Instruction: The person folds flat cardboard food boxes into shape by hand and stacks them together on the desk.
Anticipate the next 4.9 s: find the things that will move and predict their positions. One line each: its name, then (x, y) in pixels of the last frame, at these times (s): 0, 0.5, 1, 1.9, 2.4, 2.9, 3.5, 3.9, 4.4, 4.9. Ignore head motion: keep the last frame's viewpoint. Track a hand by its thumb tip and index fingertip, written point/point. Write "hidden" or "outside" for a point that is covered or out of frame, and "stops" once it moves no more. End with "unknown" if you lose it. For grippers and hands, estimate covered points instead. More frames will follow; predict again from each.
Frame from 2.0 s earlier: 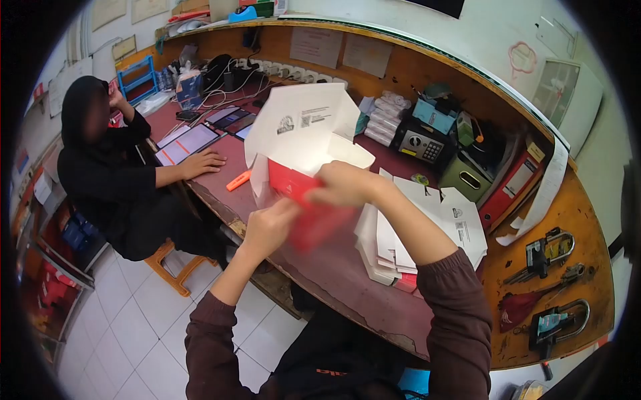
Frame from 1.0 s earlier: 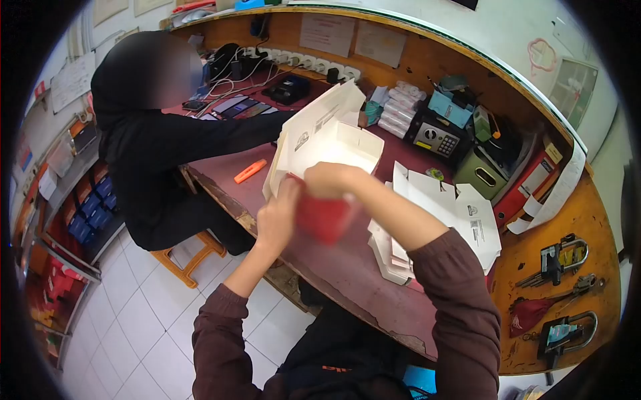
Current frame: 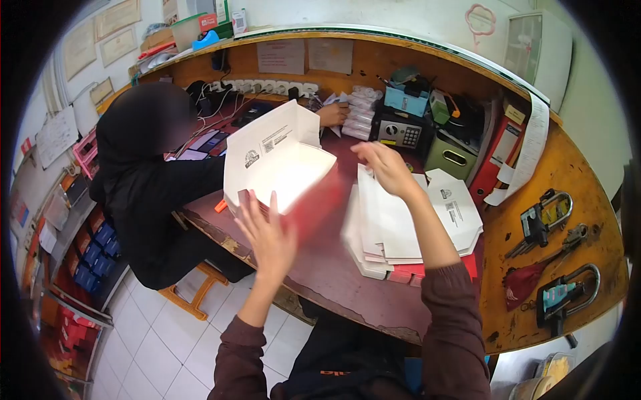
red and white cardboard food box: (411, 218) (416, 212) (429, 181) (461, 229) (433, 230) (459, 232) (442, 230) (413, 276) (457, 279) (417, 228)
left hand: (301, 224)/(280, 204) (417, 254)/(413, 240) (409, 213)/(412, 209) (369, 223)/(423, 221) (417, 260)/(424, 251) (358, 232)/(388, 227) (386, 248)/(394, 232) (338, 229)/(350, 229) (385, 268)/(423, 277) (401, 270)/(401, 248)
right hand: (364, 148)/(356, 152) (464, 274)/(438, 266) (421, 269)/(406, 262) (475, 288)/(493, 273) (468, 287)/(484, 267) (445, 294)/(462, 273) (406, 287)/(412, 271) (476, 290)/(458, 283) (460, 296)/(461, 286) (483, 278)/(472, 263)

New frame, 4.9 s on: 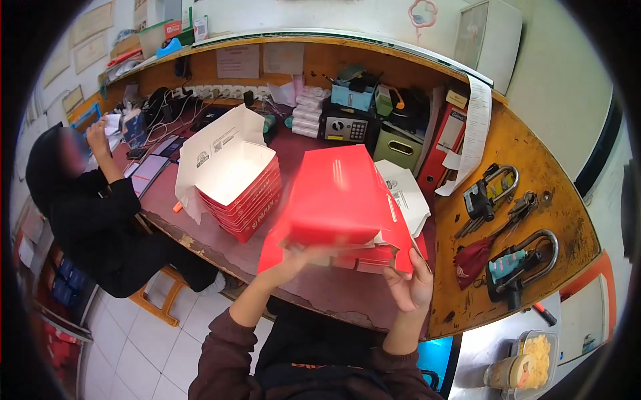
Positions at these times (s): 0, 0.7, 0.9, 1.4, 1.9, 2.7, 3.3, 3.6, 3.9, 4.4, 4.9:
red and white cardboard food box: (339, 205) (358, 223) (324, 226) (308, 199) (236, 167) (210, 164) (210, 175) (214, 173) (215, 167) (222, 175) (227, 173)
left hand: (323, 244)/(321, 223) (316, 247)/(321, 242) (300, 240)/(308, 249) (277, 239)/(277, 213) (219, 216)/(218, 204) (210, 216)/(212, 210) (215, 222)/(215, 213) (218, 219)/(220, 212) (211, 216)/(212, 206) (214, 212)/(203, 195) (234, 207)/(213, 199)
right hand: (414, 251)/(402, 237) (372, 249)/(396, 231) (334, 256)/(362, 229) (278, 262)/(278, 232) (244, 197)/(248, 188) (216, 197)/(218, 182) (222, 198)/(221, 187) (230, 201)/(228, 193) (207, 194)/(210, 186) (221, 148)/(237, 145) (247, 137)/(256, 140)

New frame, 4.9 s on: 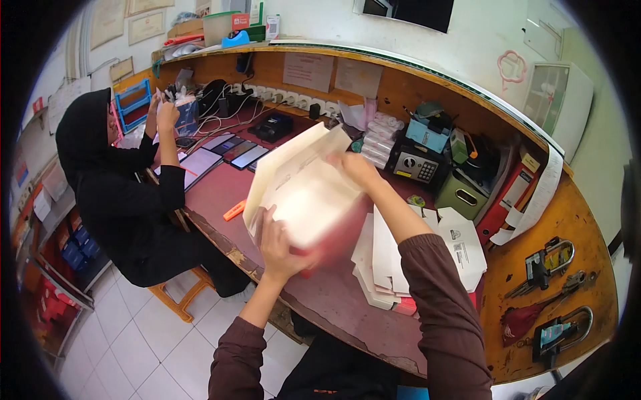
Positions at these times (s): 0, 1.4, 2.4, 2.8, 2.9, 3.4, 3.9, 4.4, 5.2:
red and white cardboard food box: (429, 245) (454, 237) (463, 301) (445, 282) (458, 286) (409, 308) (443, 307) (426, 275) (435, 285)
left hand: (316, 242)/(296, 231) (439, 280)/(442, 266) (430, 301)/(429, 291) (421, 298)/(424, 285) (412, 287)/(424, 283) (351, 265)/(385, 269) (422, 362)/(434, 311) (415, 324)/(412, 291) (409, 308)/(409, 309)
right hand: (333, 162)/(339, 167) (491, 311)/(489, 302) (440, 335)/(466, 316) (428, 326)/(444, 307) (412, 327)/(429, 310) (473, 319)/(459, 305) (469, 339)/(465, 317) (476, 322)/(477, 310) (438, 321)/(467, 298)

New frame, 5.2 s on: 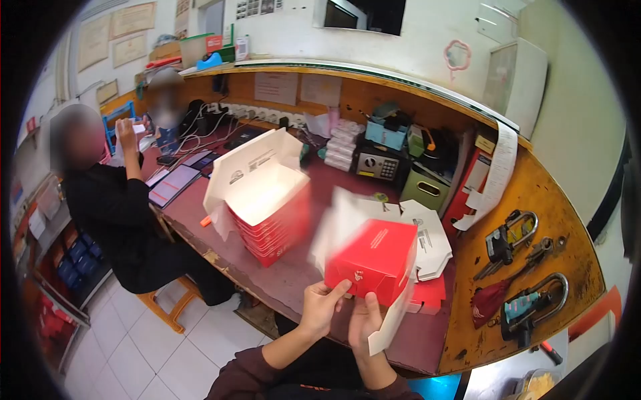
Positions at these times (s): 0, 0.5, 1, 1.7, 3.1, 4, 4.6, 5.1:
red and white cardboard food box: (373, 262) (376, 279) (268, 182) (246, 179) (262, 192) (261, 182) stops
red and white cardboard food box: (411, 225) (411, 225) (411, 225) (411, 225) (411, 225) (385, 237) (398, 203) (416, 251)
left hand: (347, 283)/(348, 285) (328, 292)/(320, 263) (253, 237)/(251, 217) (247, 228)/(249, 225) (268, 227)/(244, 212) (381, 276)/(381, 259) (368, 226)/(370, 233) (395, 291)/(393, 264)
right hand: (374, 293)/(407, 273) (335, 305)/(340, 286) (285, 225)/(290, 218) (257, 216)/(266, 209) (276, 163)/(290, 164) (421, 286)/(403, 283) (381, 288)/(371, 285) (424, 299)/(436, 292)

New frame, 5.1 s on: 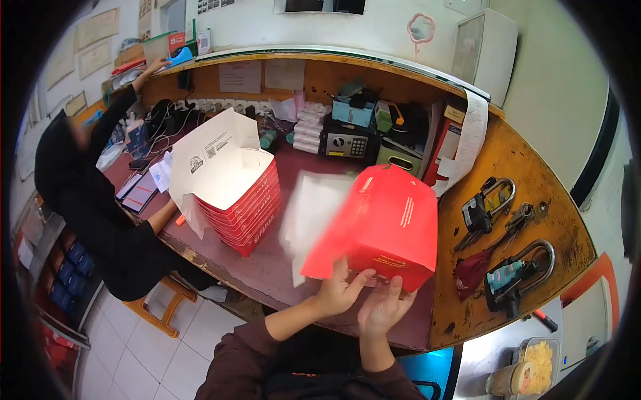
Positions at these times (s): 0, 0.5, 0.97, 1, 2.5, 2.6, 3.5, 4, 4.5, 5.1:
red and white cardboard food box: (381, 225) (395, 262) (332, 268) (333, 269) (324, 224) (333, 228) (328, 247) (219, 169) (198, 170) (207, 164)
left hand: (368, 269)/(363, 241) (348, 263)/(353, 246) (281, 243)/(302, 237) (281, 247)/(300, 238) (309, 271)/(306, 248) (318, 275)/(316, 253) (306, 284)/(288, 265) (226, 224)/(218, 205) (209, 214)/(212, 210) (202, 208)/(202, 194)
right hand: (399, 275)/(411, 267) (379, 298)/(411, 275) (352, 292)/(363, 266) (362, 288)/(374, 263) (377, 273)/(378, 255) (356, 280)/(363, 260) (331, 254)/(347, 231) (241, 224)/(249, 216) (218, 199)/(229, 191) (208, 188)/(211, 186)

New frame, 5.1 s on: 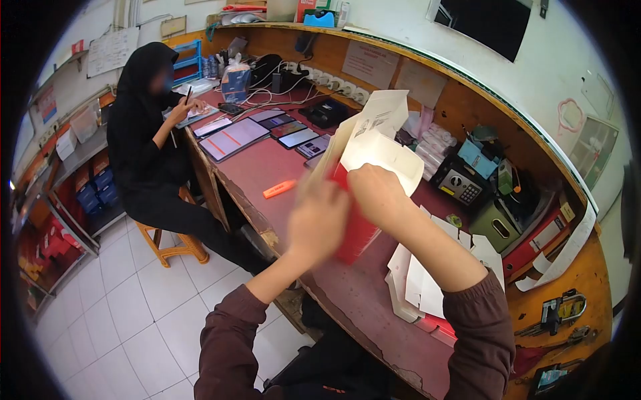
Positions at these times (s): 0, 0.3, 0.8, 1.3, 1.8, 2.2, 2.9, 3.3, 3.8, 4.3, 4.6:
red and white cardboard food box: (369, 165) (357, 178) (370, 174) (377, 171) stops
red and white cardboard food box: (451, 265) (451, 265) (451, 265) (458, 268) (485, 255) (482, 267) (503, 328) (456, 340) (462, 326) (473, 340) (471, 288)
left hand: (334, 210)/(341, 195) (333, 209)/(338, 194) (378, 227)/(367, 206) (444, 315)/(459, 288) (476, 276)/(474, 274) (478, 327)/(485, 304) (482, 347)/(482, 322) (449, 311)/(456, 306) (428, 314)/(461, 304) (456, 371)/(477, 350) (450, 332)/(459, 306)
right hand: (357, 194)/(359, 191) (361, 174)/(370, 183) (394, 154)/(404, 165) (512, 255)/(478, 232) (456, 332)/(443, 326) (507, 347)/(509, 340) (491, 368)/(508, 352) (436, 356)/(453, 340) (505, 355)/(495, 337) (491, 361)/(496, 347) (509, 356)/(507, 341)

